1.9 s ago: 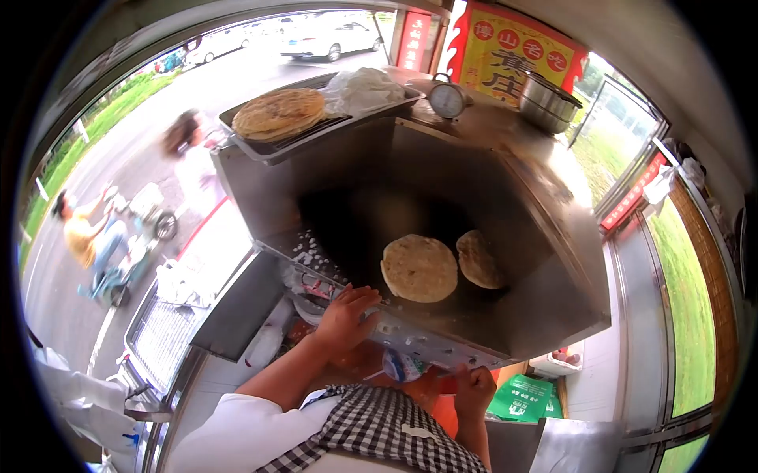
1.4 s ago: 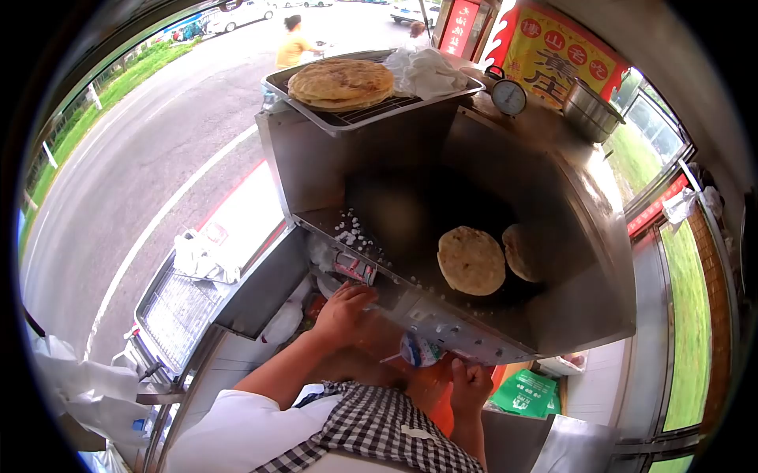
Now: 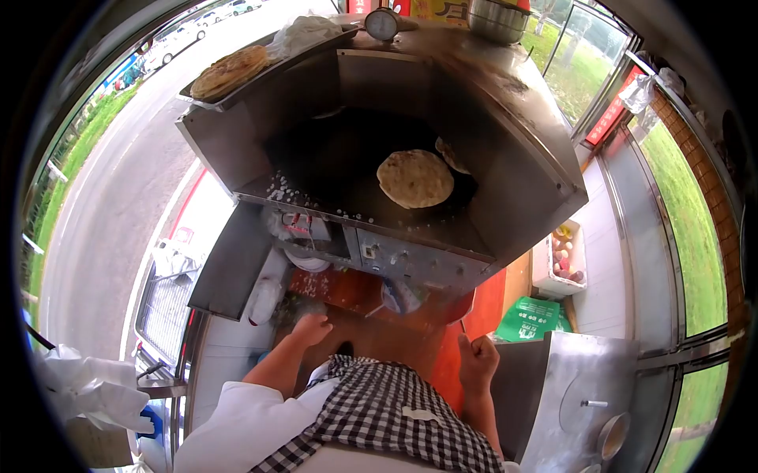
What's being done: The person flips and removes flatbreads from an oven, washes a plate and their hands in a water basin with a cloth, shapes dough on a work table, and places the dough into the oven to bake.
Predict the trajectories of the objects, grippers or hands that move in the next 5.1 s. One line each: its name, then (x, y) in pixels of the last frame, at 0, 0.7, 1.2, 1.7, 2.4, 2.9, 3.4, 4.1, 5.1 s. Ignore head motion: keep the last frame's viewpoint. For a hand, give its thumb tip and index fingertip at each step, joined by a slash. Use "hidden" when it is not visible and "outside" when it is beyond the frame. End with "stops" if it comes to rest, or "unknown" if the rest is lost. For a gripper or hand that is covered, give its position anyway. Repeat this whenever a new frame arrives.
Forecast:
left hand: (330, 327)/(326, 320) (300, 364)/(300, 363) (305, 362)/(305, 361) (307, 357)/(307, 356) (296, 292)/(290, 282) (299, 196)/(292, 183) (312, 152)/(299, 137) (326, 153)/(316, 136) (310, 155)/(297, 138)
right hand: (461, 337)/(475, 356) (452, 341)/(468, 361) (467, 354)/(479, 375) (473, 354)/(483, 374) (462, 343)/(474, 363) (445, 308)/(458, 328) (416, 273)/(424, 292) (413, 261)/(421, 278) (410, 255)/(419, 274)

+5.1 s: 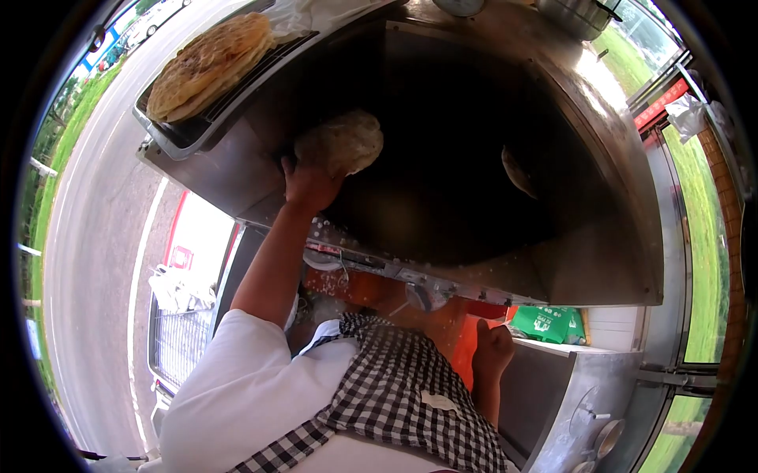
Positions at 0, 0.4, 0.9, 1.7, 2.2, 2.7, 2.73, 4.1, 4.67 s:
round flatbread: (341, 142) (344, 147) (346, 155) (354, 157) (359, 169) (366, 175) (366, 176) (385, 185) (392, 190)
left hand: (343, 171)/(321, 143) (341, 173)/(325, 148) (343, 181)/(329, 152) (383, 192)/(372, 157) (391, 166)/(381, 138) (400, 165)/(392, 133) (404, 173)/(398, 141) (430, 252)/(434, 214) (422, 268)/(425, 229)

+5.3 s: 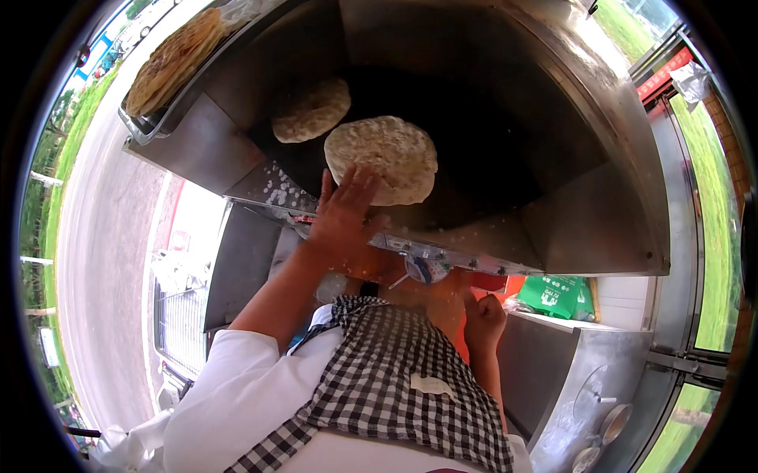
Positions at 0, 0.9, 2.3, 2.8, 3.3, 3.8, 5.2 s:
round flatbread: (381, 160) (437, 163) (437, 163) (437, 163) (437, 163) (437, 163) hidden
left hand: (381, 218)/(378, 177) (355, 181)/(341, 152) (353, 196)/(348, 163) (439, 257)/(448, 232) (493, 322)/(514, 311) (512, 383)/(531, 378) outside
right hand: (469, 294)/(481, 316) (468, 298)/(481, 320) (475, 301)/(487, 321) (505, 323)/(507, 335) (517, 388)/(508, 398) (510, 444)/(498, 452) outside

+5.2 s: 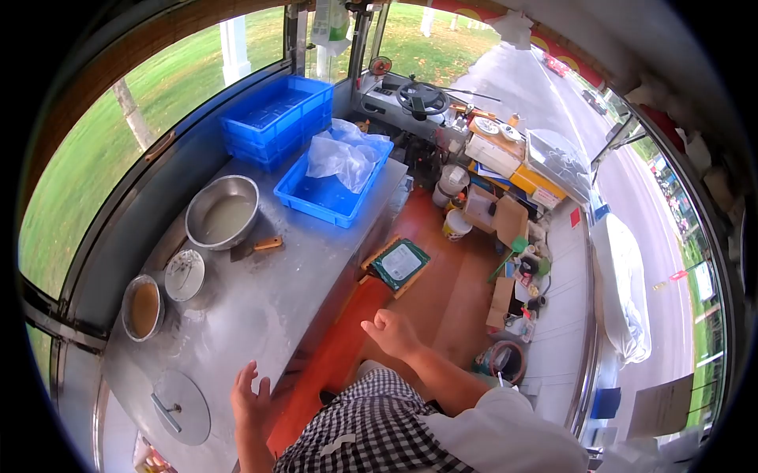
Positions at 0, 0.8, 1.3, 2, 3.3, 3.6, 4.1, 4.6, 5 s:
blue crate with plastic sheet: (334, 177) (334, 177) (334, 177) (338, 173) (276, 93) stops
left hand: (264, 381)/(253, 364) (295, 295)/(284, 281) (274, 266)/(263, 256) (281, 246)/(268, 241) (295, 261)/(278, 262) (297, 259)/(280, 260) (295, 251)/(278, 251) (281, 264)/(265, 260) (285, 284)/(272, 278)
right hand: (364, 323)/(383, 329) (385, 204)/(401, 211) (375, 183)/(380, 187) (367, 184)/(370, 187) (289, 90)/(290, 98) (289, 92)/(290, 99) (294, 94)/(293, 103) (314, 168)/(314, 170) (326, 186)/(324, 189)

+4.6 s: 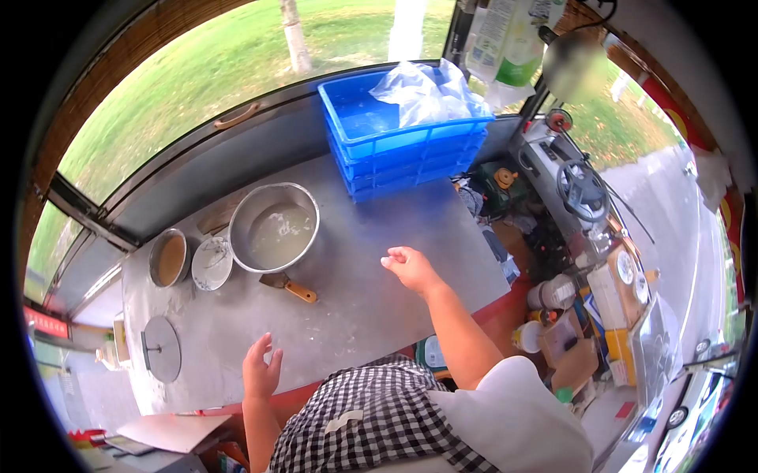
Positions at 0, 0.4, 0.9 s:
left hand: (279, 351)/(268, 335) (275, 367)/(268, 350) (294, 368)/(288, 351)
right hand: (384, 259)/(390, 251) (374, 305)/(379, 295) (395, 334)/(396, 323)

